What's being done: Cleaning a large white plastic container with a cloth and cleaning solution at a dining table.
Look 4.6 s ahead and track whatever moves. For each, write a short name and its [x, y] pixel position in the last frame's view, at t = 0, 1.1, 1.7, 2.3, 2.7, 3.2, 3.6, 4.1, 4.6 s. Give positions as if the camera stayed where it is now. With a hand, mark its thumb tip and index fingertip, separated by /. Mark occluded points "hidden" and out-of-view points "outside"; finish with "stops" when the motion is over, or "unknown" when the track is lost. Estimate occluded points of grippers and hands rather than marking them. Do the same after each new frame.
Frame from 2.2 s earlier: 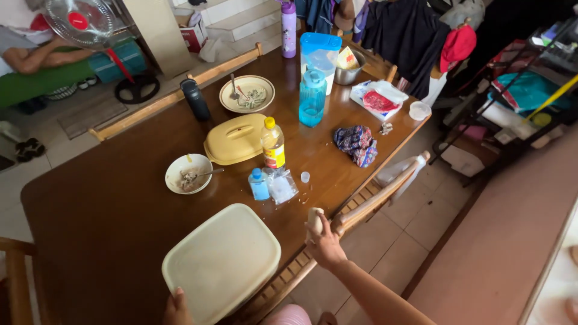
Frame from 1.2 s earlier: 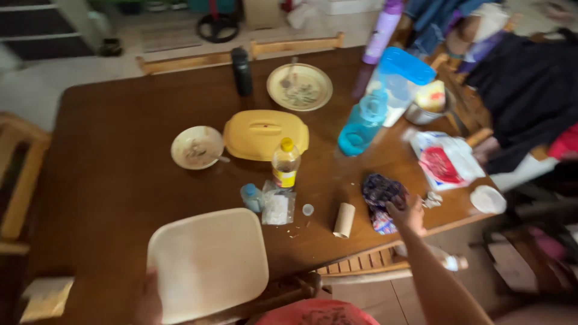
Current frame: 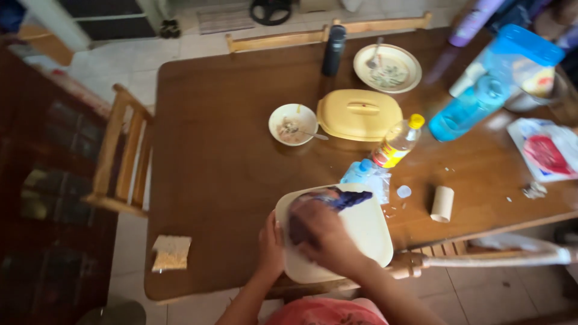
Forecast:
large white plastic container: [334, 233] [329, 232] [323, 232] [321, 231] [323, 232] [334, 236] [331, 234] [327, 236] [325, 233]
dark purple patterned cloth: [323, 209] [320, 201] [350, 212] [358, 245] [359, 217] [374, 244] [372, 238] [364, 220] [364, 233]
right hand: [309, 244]/[304, 204] [296, 226]/[295, 194] [337, 201]/[349, 183] [353, 237]/[365, 221] [353, 199]/[377, 180] [377, 222]/[398, 213] [375, 219]/[402, 208] [346, 210]/[358, 180] [346, 237]/[359, 202]

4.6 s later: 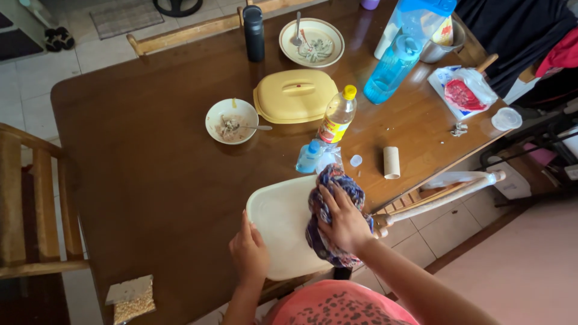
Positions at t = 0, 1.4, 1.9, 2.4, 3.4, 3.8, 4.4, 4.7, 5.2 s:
large white plastic container: [300, 227] [315, 234] [322, 223] [314, 224] [307, 227] [313, 224] stops
dark purple patterned cloth: [336, 217] [342, 235] [330, 230] [286, 229] [316, 209] [268, 221] [271, 222] [313, 205] [271, 225]
left hand: [254, 227]/[246, 211] [320, 234]/[311, 219] [273, 249]/[252, 236] [270, 257]/[254, 237] stops
right hand: [320, 225]/[324, 188] [353, 221]/[348, 195] [320, 253]/[307, 212] [286, 230]/[290, 186] [316, 210]/[316, 183] [268, 223]/[265, 192] [269, 224]/[265, 198] [311, 202]/[312, 177] [268, 233]/[260, 208]

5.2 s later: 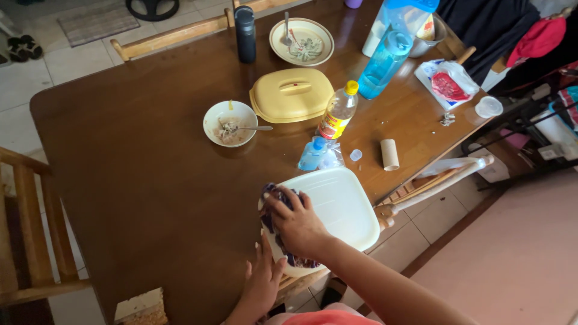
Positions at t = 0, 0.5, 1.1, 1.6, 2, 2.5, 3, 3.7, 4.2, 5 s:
dark purple patterned cloth: [285, 226] [296, 246] [289, 245] [289, 242] [284, 223] [287, 214] [312, 207] [317, 201] [298, 204] [321, 187]
right hand: [284, 233]/[273, 210] [302, 263]/[278, 238] [295, 254]/[274, 236] [292, 249]/[275, 234] [277, 217]/[266, 207] [267, 206]/[266, 187] [299, 203]/[294, 183] [304, 194]/[294, 175] [281, 197]/[269, 185] [312, 190]/[302, 172]

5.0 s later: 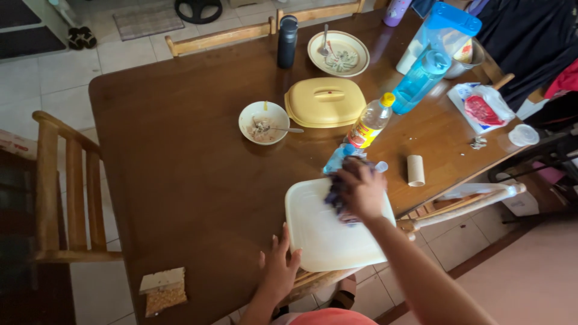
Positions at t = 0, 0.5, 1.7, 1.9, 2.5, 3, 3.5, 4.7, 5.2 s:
large white plastic container: [340, 224] [341, 226] [362, 226] [362, 226] [362, 226] [362, 226] [349, 231] [347, 230] [345, 226]
dark purple patterned cloth: [350, 190] [328, 195] [443, 239] [399, 242] [389, 261] [327, 207] [319, 254] [360, 256] [337, 264]
left hand: [300, 252]/[285, 226] [298, 254]/[283, 228] [337, 246]/[323, 215] [405, 254]/[385, 219] [371, 238]/[354, 227] [272, 253]/[269, 245] [303, 203]/[291, 194] [301, 201]/[294, 200] [299, 200]/[292, 199]
right hand: [341, 192]/[333, 173] [316, 194]/[305, 177] [443, 223]/[440, 209] [415, 236]/[411, 213] [409, 240]/[379, 237] [307, 237]/[302, 203] [309, 293]/[295, 247] [353, 294]/[339, 263] [302, 284]/[308, 263]

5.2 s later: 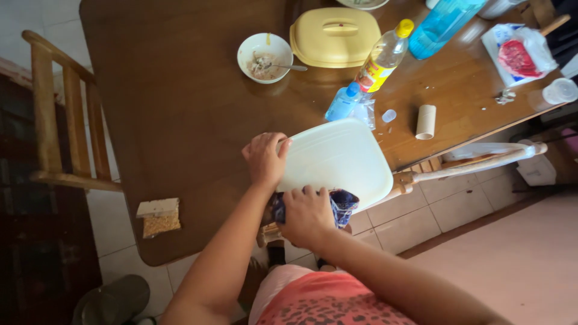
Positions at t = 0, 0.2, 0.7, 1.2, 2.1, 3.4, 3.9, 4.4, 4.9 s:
large white plastic container: [332, 170] [333, 171] [330, 173] [332, 175] [338, 169] [338, 171] [344, 180] stops
dark purple patterned cloth: [321, 208] [325, 216] [325, 213] [353, 209] [371, 178] [374, 172] [337, 138] [371, 171] [334, 152]
right hand: [283, 223]/[292, 204] [309, 241]/[300, 217] [290, 236]/[291, 211] [351, 229]/[344, 205] [366, 181]/[382, 159] [370, 172]/[388, 147] [319, 157]/[317, 131] [362, 178]/[388, 147] [307, 178]/[323, 141]

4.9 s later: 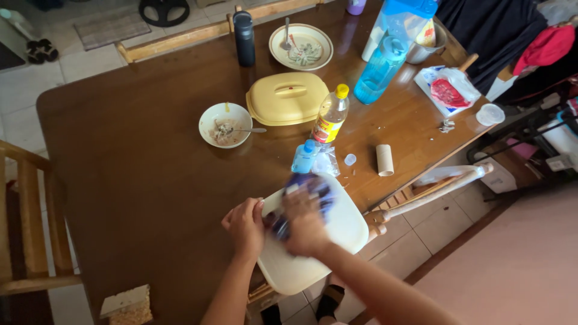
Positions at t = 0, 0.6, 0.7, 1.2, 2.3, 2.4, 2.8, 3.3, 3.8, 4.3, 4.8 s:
dark purple patterned cloth: [301, 205] [287, 217] [288, 217] [289, 224] [307, 236] [292, 246] [315, 194] [314, 188] [378, 229] [339, 239] [344, 235]
right hand: [279, 235]/[288, 197] [280, 250]/[272, 208] [278, 251]/[271, 211] [274, 250]/[272, 214] [300, 251]/[305, 213] [290, 264]/[284, 222] [311, 204]/[308, 175] [314, 197]/[315, 175] [379, 212]/[375, 204] [335, 260]/[331, 225] [339, 245]/[332, 229]

